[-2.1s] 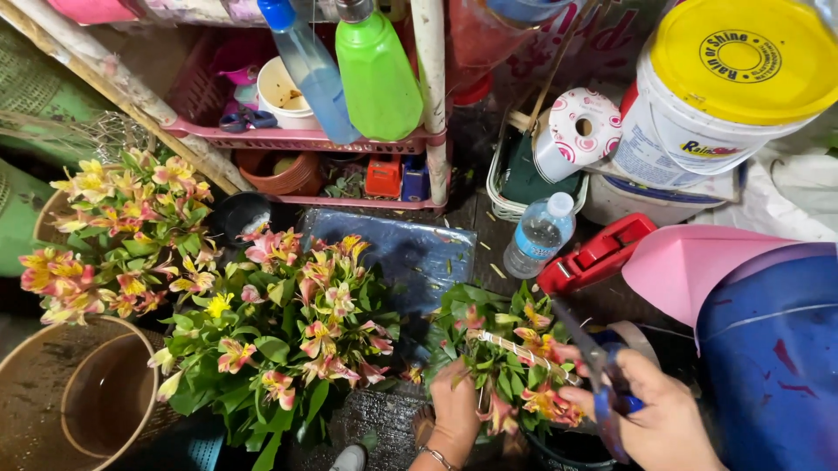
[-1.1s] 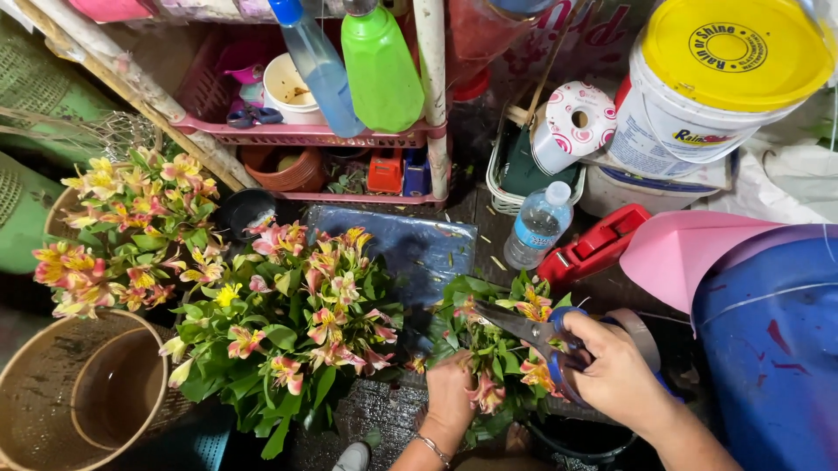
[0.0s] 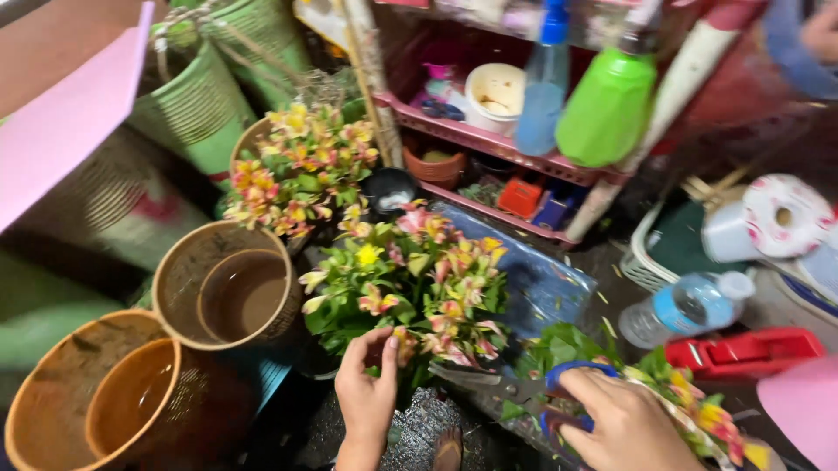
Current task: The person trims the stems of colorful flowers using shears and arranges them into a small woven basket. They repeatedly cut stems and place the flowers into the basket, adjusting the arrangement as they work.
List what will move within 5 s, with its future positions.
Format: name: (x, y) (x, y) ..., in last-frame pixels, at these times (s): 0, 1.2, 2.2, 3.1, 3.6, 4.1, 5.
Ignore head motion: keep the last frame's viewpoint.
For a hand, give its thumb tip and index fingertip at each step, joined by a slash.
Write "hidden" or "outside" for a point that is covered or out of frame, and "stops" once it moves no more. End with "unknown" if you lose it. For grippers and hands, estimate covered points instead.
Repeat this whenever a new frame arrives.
blue-handled scissors: (530, 390) (325, 272) (387, 243) (460, 356) (456, 372) (466, 380) (437, 402)
leafy flower stem with pale yellow buds: (314, 290) (318, 289) (249, 290) (230, 300) (218, 331) (226, 337) (481, 320)
left hand: (392, 341)/(392, 332) (351, 317)/(332, 295) (282, 292)/(281, 275) (269, 298)/(267, 284) (264, 331)/(269, 322) (259, 331)/(285, 333) (463, 371)/(477, 325)
right hand: (568, 421)/(564, 397) (337, 297)/(341, 283) (358, 281)/(365, 264) (425, 372)/(438, 351) (434, 409)/(441, 382) (454, 409)/(462, 372) (473, 418)/(479, 390)

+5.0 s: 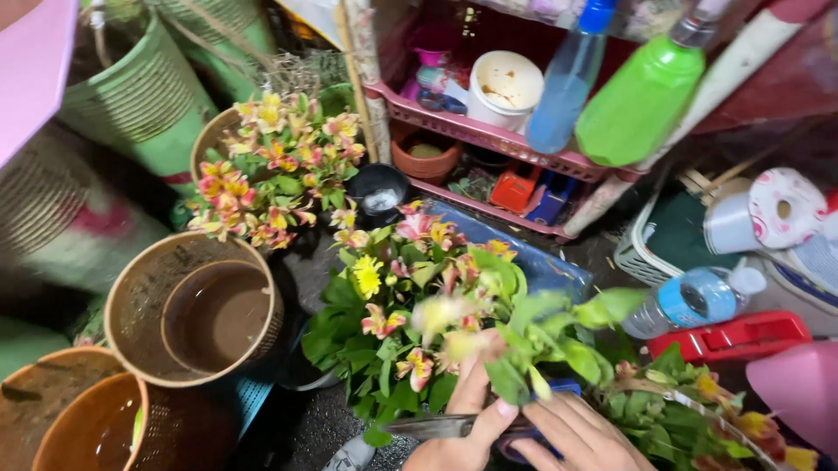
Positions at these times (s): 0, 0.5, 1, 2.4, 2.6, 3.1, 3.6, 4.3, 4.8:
blue-handled scissors: (478, 427) outside (695, 454) (673, 422) (684, 425) (711, 436) (626, 424) (550, 422) (556, 431)
small woven basket with flowers: (681, 412) (681, 412) (711, 425) (690, 429) (690, 425) (701, 426) (675, 423) (643, 393) (651, 414)
leafy flower stem with pale yellow buds: (524, 334) (831, 469) outside outside outside outside outside hidden hidden
left hand: (515, 395)/(515, 337) (694, 447)/(796, 420) (690, 444)/(755, 424) (666, 401)/(701, 385) (684, 403)/(711, 389) (734, 411)/(744, 393) (664, 401)/(666, 371) (584, 396)/(588, 366) (591, 402)/(596, 373)
right hand: (514, 438)/(517, 406) outside/(771, 449) outside outside/(670, 462) (653, 470)/(650, 463) outside/(659, 443) (757, 452)/(767, 401) (740, 418)/(712, 439) (735, 424)/(738, 350)

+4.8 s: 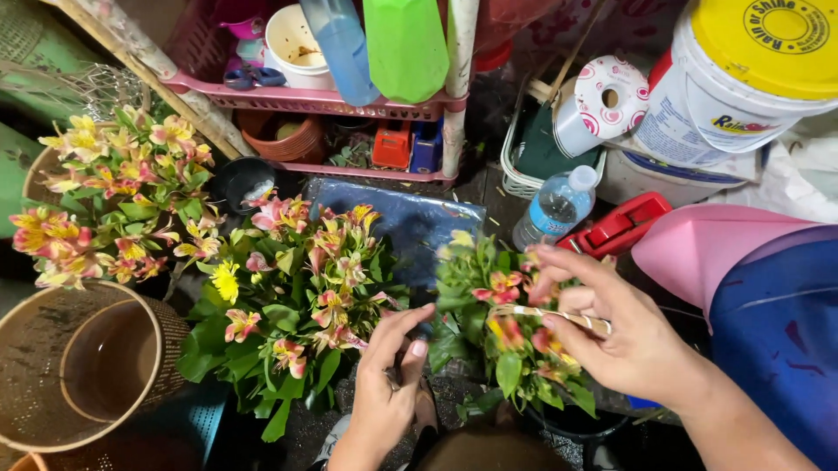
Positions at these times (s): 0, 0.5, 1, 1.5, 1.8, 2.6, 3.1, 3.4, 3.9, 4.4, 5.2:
blue-handled scissors: (394, 378) (409, 390) (432, 370) (372, 334) (284, 328) (304, 313) (311, 325) (325, 316) (334, 327) (346, 321) (360, 320)
small woven basket with flowers: (521, 327) (513, 302) stops
pink and yellow flower stem with long leaves: (289, 356) (289, 356) (289, 356) (289, 356) (289, 356) (273, 342) (180, 375) (194, 370) (218, 384) (246, 348) (250, 339)
left hand: (421, 341)/(432, 310) (436, 361)/(446, 325) (432, 365)/(427, 317) (282, 378)/(296, 370) (283, 362)/(273, 342) (284, 349)/(292, 354) (167, 398)/(213, 333) (205, 368)/(221, 337) (297, 353)/(309, 345) (322, 365)/(333, 361) (324, 369)/(335, 362)
right hand: (553, 321)/(538, 252) (541, 304)/(551, 229) (463, 355)/(445, 339) (353, 364)/(350, 345) (301, 352)/(302, 335) (294, 349)/(294, 327) (301, 354)/(301, 331) (318, 343)/(316, 328) (318, 360)/(320, 339) (326, 357)/(333, 335) (335, 358)/(336, 337)

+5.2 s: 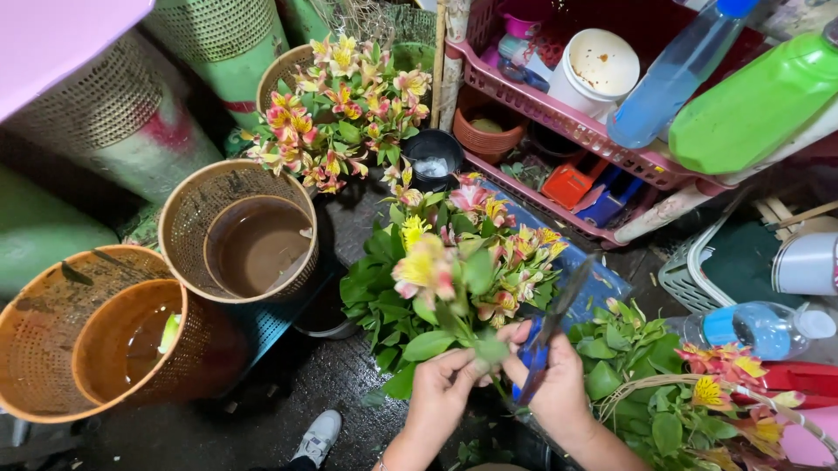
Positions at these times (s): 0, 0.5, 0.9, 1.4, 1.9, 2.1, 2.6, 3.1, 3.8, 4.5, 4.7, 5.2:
blue-handled scissors: (543, 338) (518, 372) (508, 385) (509, 383) (481, 386) (456, 385) (584, 405) outside outside outside outside outside
small woven basket with flowers: (668, 392) (668, 392) (668, 392) (668, 392) (668, 392) (668, 392) (668, 392) (683, 400) (673, 402) (666, 402) (671, 402) (673, 396)
pink and yellow flower stem with long leaves: (445, 301) (319, 299) (349, 295) (367, 284) (497, 268) (487, 331) outside outside outside outside outside outside
left hand: (486, 362)/(495, 361) (397, 313)/(410, 306) (423, 315)/(436, 310) (433, 318)/(445, 312) (498, 386)/(503, 335) (485, 364)/(500, 344) (621, 397)/(640, 380) (644, 464)/outside (620, 465)/outside (622, 469)/outside outside (611, 457)/outside
right hand: (497, 358)/(513, 340) (498, 414)/(505, 379) (479, 426)/(499, 375) (498, 403)/(510, 413) (504, 407)/(510, 392) (526, 400)/(519, 357) outside outside outside outside/(642, 450) outside/(651, 439) outside

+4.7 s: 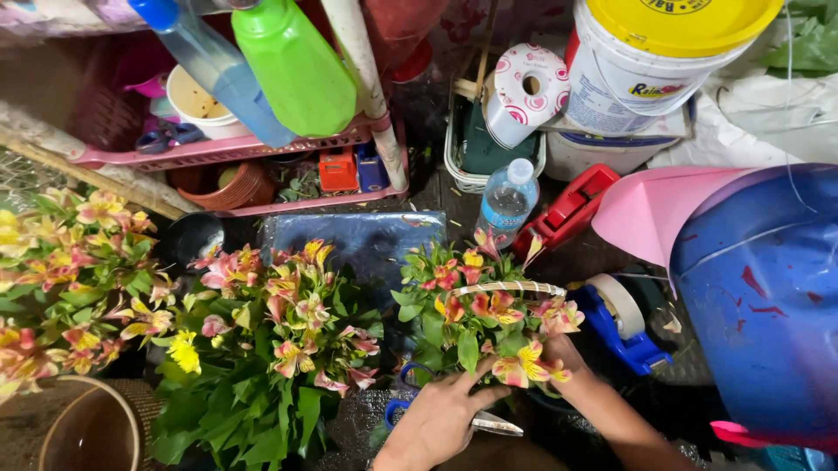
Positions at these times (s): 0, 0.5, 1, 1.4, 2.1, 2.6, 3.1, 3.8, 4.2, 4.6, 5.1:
blue-handled scissors: (479, 421) (424, 442) (347, 449) (362, 347) (330, 347) (347, 352) (349, 367) (422, 376) (426, 391) (426, 399) (421, 400)
pink and yellow flower stem with long leaves: (537, 351) (555, 341) stops
pink and yellow flower stem with small leaves: hidden hidden hidden hidden (271, 325) (200, 381) (212, 424) outside (171, 469) (186, 462) outside
left hand: (466, 410)/(510, 391) (421, 425)/(467, 403) (288, 450)/(309, 427) (249, 426)/(255, 398) (305, 360)/(305, 343) (216, 372)/(221, 355) (209, 431)/(226, 396) (241, 421)/(243, 408) (276, 418)/(274, 402) (289, 424)/(289, 416) (282, 441)/(276, 410)
right hand: (539, 353)/(521, 327) (618, 340)/(602, 323) (417, 432)/(397, 388) (354, 359)/(348, 357) (326, 372)/(324, 360) (341, 371)/(340, 360) (336, 386)/(333, 375) (406, 396)/(407, 378) (417, 429)/(422, 394) (421, 443)/(427, 395) (423, 454)/(430, 408)

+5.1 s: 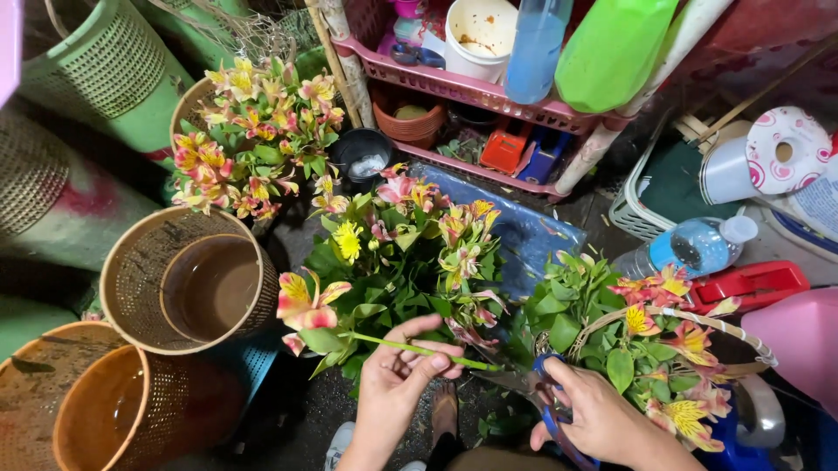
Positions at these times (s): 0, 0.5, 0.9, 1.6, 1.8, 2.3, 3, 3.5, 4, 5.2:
blue-handled scissors: (540, 390) (538, 395) (696, 390) (681, 463) (677, 460) (681, 466) outside outside outside (496, 366)
pink and yellow flower stem with small leaves: (347, 334) (345, 346) (394, 387) (554, 391) (574, 389) (555, 395) (588, 414) (587, 418) (604, 411) hidden
left hand: (445, 357)/(441, 328) (418, 365)/(419, 355) (480, 388)/(479, 379) (554, 369)/(570, 360) (571, 376)/(576, 364) (554, 390)/(557, 388) (582, 402)/(568, 391) (551, 383)/(565, 381) (557, 388)/(574, 383) (422, 318)/(428, 322)
right hand: (523, 439)/(548, 401) (533, 420)/(562, 409) (670, 430)/(655, 420) (661, 468)/outside outside outside outside outside outside (485, 394)/(503, 345)

